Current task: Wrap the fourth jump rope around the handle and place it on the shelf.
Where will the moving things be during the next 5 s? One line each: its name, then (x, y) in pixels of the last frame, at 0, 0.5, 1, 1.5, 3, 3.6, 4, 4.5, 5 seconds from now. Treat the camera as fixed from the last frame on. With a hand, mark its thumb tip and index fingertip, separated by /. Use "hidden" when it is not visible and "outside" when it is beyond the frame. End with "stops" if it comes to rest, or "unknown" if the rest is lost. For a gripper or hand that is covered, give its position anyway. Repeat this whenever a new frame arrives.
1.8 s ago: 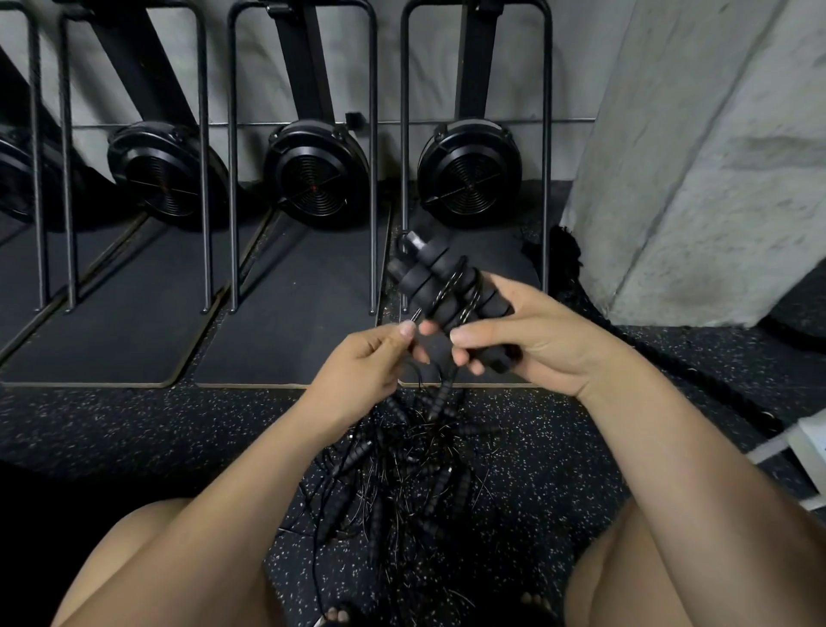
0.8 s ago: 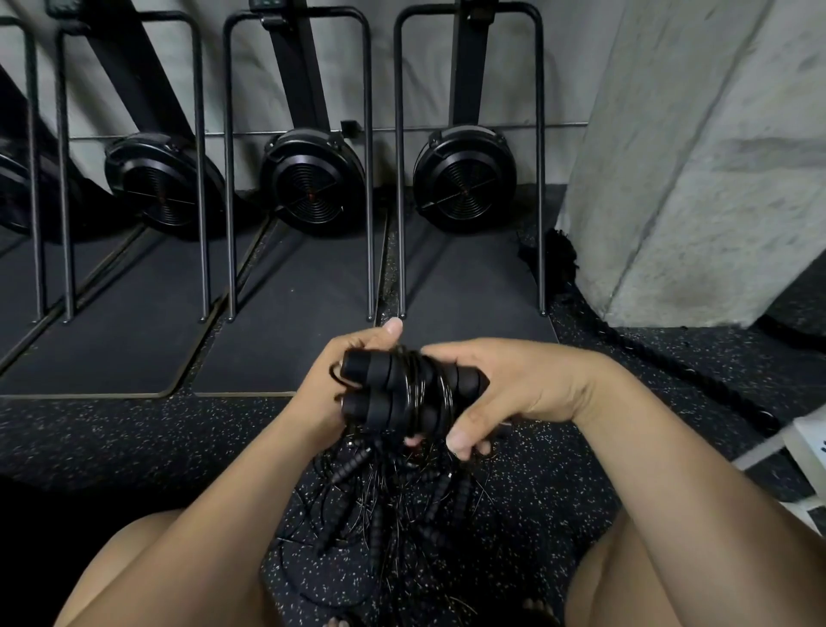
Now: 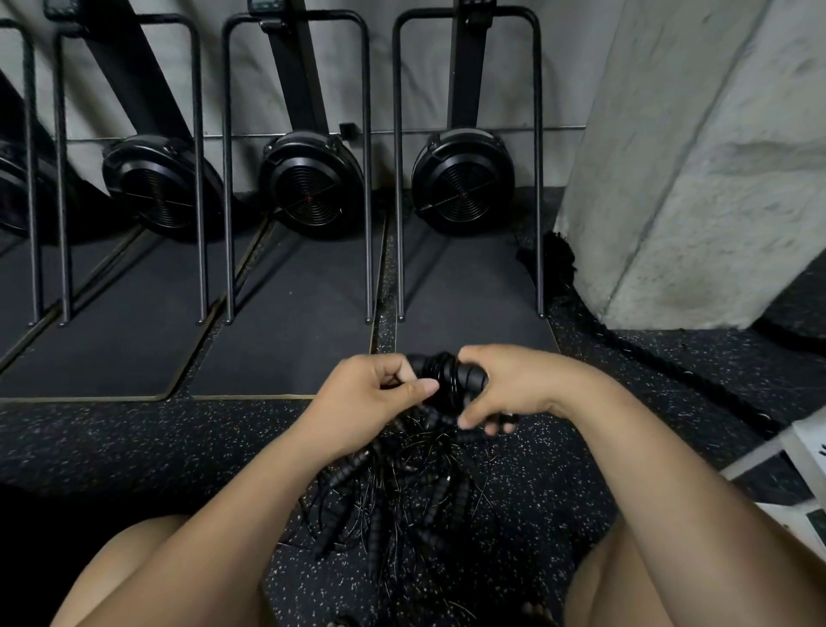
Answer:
black jump rope with foam handles: (447, 383) (413, 406) (446, 318) (445, 375) (441, 337) (407, 454) (384, 401) (381, 339) (405, 317)
left hand: (435, 381)/(409, 402) (408, 341)/(390, 376) (430, 374)/(428, 408) (427, 376)/(414, 391) (435, 404)/(421, 417) (424, 413)/(413, 408) (400, 361)/(391, 368) (388, 347)/(404, 346) (389, 355)/(406, 334)
right hand: (465, 426)/(459, 387) (451, 450)/(405, 400) (440, 357)/(456, 324) (455, 411)/(459, 382) (445, 364)/(463, 338) (442, 467)/(415, 437) (425, 426)/(391, 399) (404, 381)/(394, 353) (407, 357)/(429, 338)

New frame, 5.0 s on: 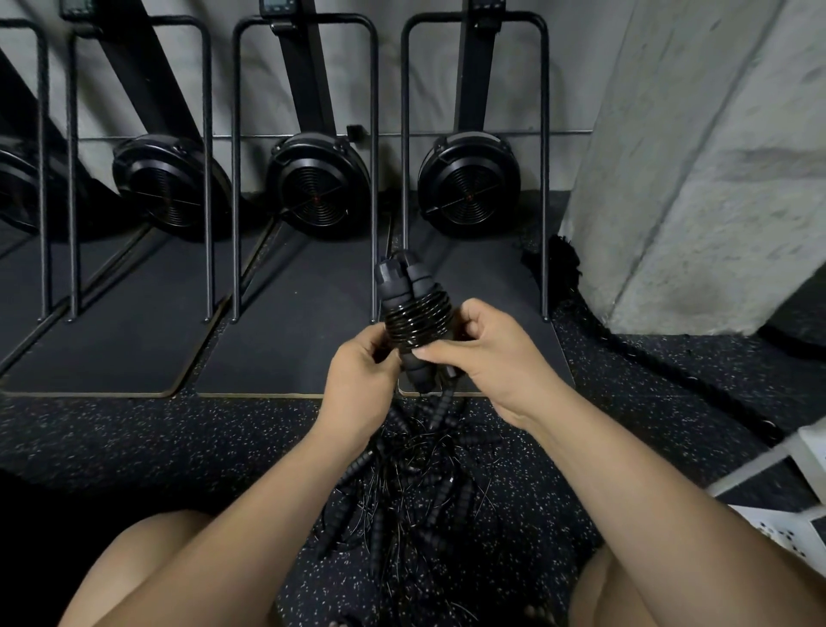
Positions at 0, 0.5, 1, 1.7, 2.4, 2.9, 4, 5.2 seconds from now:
black jump rope with foam handles: (416, 317) (439, 323) (455, 303) (438, 314) (413, 344) (418, 343) (478, 310) hidden
left hand: (399, 354)/(416, 334) (409, 364)/(427, 355) (409, 356)/(427, 358) (410, 375)/(423, 374) (388, 375)/(398, 365) (387, 362)/(378, 346) (505, 357)/(491, 307) unknown
right hand: (418, 356)/(440, 338) (418, 363)/(434, 321) (428, 325)/(451, 294) (415, 340)/(449, 307) (412, 377)/(425, 338) (409, 384)/(415, 308) (477, 311)/(509, 265) unknown

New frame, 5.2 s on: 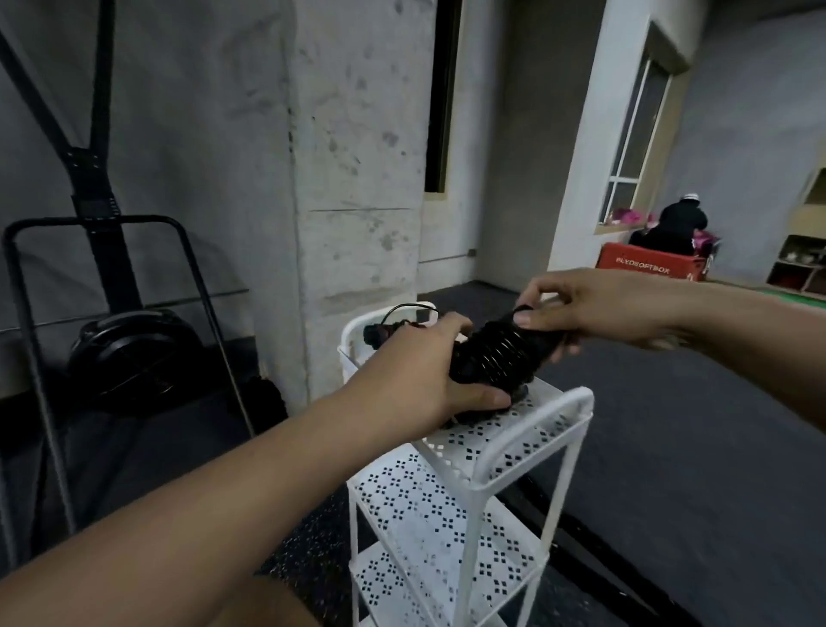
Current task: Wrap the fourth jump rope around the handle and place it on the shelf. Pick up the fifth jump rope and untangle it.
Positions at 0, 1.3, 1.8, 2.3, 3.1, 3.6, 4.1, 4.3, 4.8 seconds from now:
black jump rope with foam handles: (501, 357) (509, 401) (509, 401) hidden hidden hidden hidden hidden hidden
black jump rope with foam handles: hidden hidden hidden hidden outside outside outside outside (37, 518)
left hand: (512, 397)/(478, 337) (453, 415)/(469, 389) (201, 501)/(211, 489) outside outside outside outside outside outside
right hand: (515, 319)/(518, 321) (507, 355)/(503, 350) (203, 470)/(214, 457) outside outside outside outside outside (23, 536)/(26, 528)

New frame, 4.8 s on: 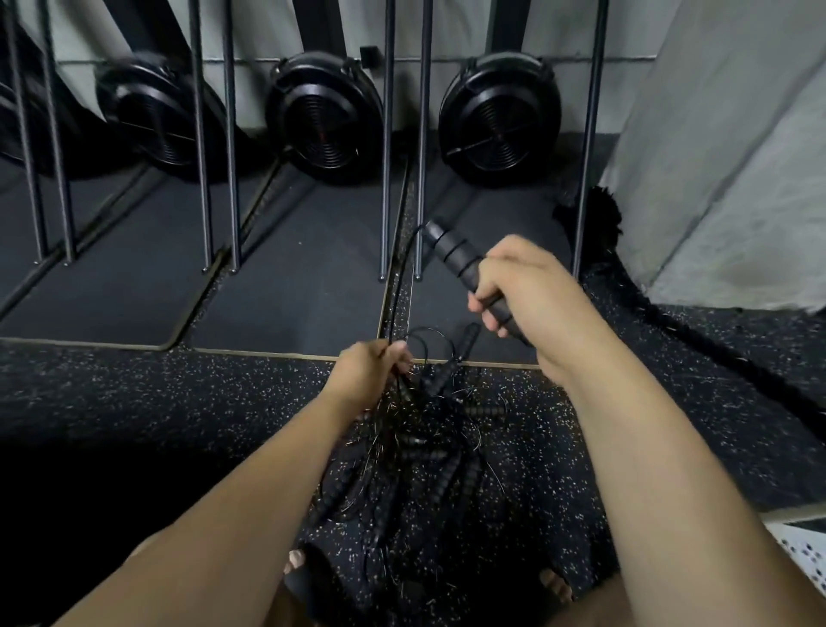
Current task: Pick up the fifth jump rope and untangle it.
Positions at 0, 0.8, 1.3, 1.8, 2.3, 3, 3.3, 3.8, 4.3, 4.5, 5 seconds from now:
black jump rope with foam handles: (467, 269) (424, 312) (476, 283) (540, 264) (446, 325) (518, 267) (542, 269) (471, 291) (475, 274) (518, 253) (561, 273)
left hand: (401, 341)/(409, 365) (388, 288)/(401, 312) (416, 363)/(441, 349) (436, 377)/(434, 391) (411, 308)/(415, 331) (426, 354)/(447, 349) (455, 372)/(450, 379) (428, 324)/(430, 337) (455, 344)/(448, 345) (447, 356)/(441, 357) (439, 361)/(431, 361)
right hand: (479, 295)/(479, 284) (400, 354)/(399, 346) (430, 313)/(442, 313) (480, 259)/(485, 260) (416, 358)/(422, 350) (460, 284)/(471, 283) (486, 272)/(492, 275) (435, 308)/(448, 308) (450, 299)/(457, 309) (471, 281)/(475, 291) (514, 261)/(517, 268)

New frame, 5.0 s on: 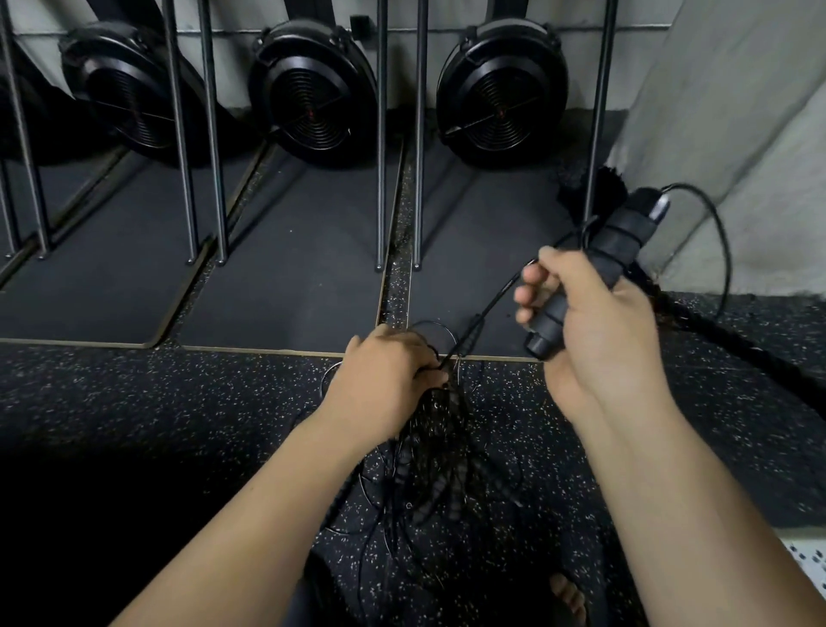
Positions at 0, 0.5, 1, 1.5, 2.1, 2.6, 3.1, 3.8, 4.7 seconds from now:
black jump rope with foam handles: (594, 269) (492, 302) (516, 280) (564, 278) (639, 240) (628, 256) (475, 332) (530, 286) (460, 323)
left hand: (446, 370)/(437, 368) (452, 348)/(443, 361) (445, 346)/(447, 334) (455, 361)/(465, 320) (468, 374)/(454, 375) (481, 419)/(467, 425) (427, 299)/(426, 321) (453, 364)/(482, 359) (415, 300)/(424, 312)
right hand: (540, 256)/(545, 265) (460, 316)/(469, 329) (483, 302)/(485, 309) (521, 267)/(534, 278) (595, 215)/(609, 225) (589, 229)/(599, 237) (443, 344)/(435, 332) (478, 294)/(486, 278) (438, 366)/(442, 348)

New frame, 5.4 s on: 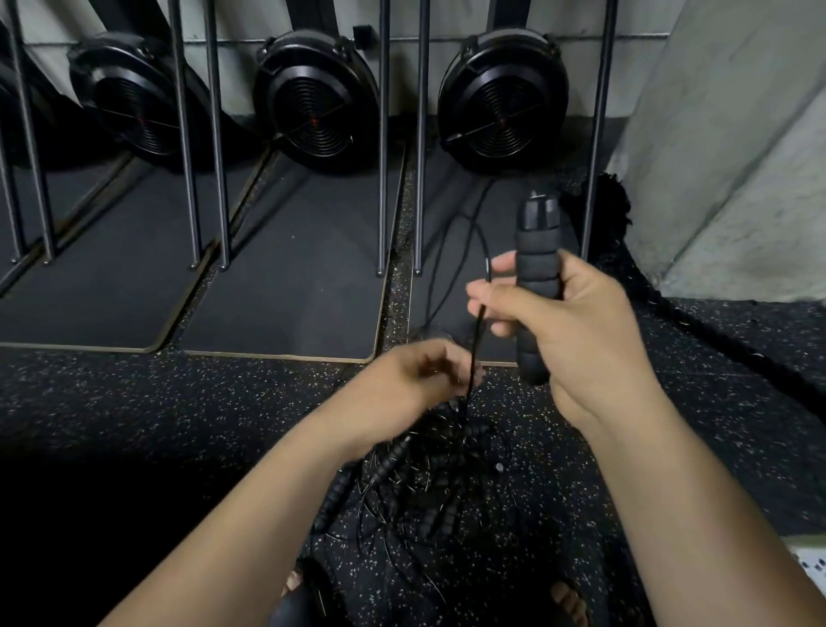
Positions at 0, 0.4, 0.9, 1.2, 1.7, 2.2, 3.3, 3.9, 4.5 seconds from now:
black jump rope with foam handles: (537, 284) (579, 273) (469, 336) (465, 313) (566, 272) (514, 314) (525, 293) (579, 269) (492, 322)
left hand: (448, 386)/(469, 381) (468, 393)/(471, 404) (420, 314)/(433, 322) (379, 275)/(391, 288) (466, 394)/(482, 388) (451, 340)/(451, 343) (458, 346)/(461, 339) (467, 375)/(465, 382) (425, 307)/(433, 316)
right hand: (479, 291)/(496, 270) (526, 259)/(541, 244) (442, 374)/(442, 358) (431, 349)/(444, 332) (506, 271)/(527, 255) (471, 309)/(479, 300) (469, 299)/(488, 284) (526, 250)/(550, 239) (451, 342)/(456, 314)

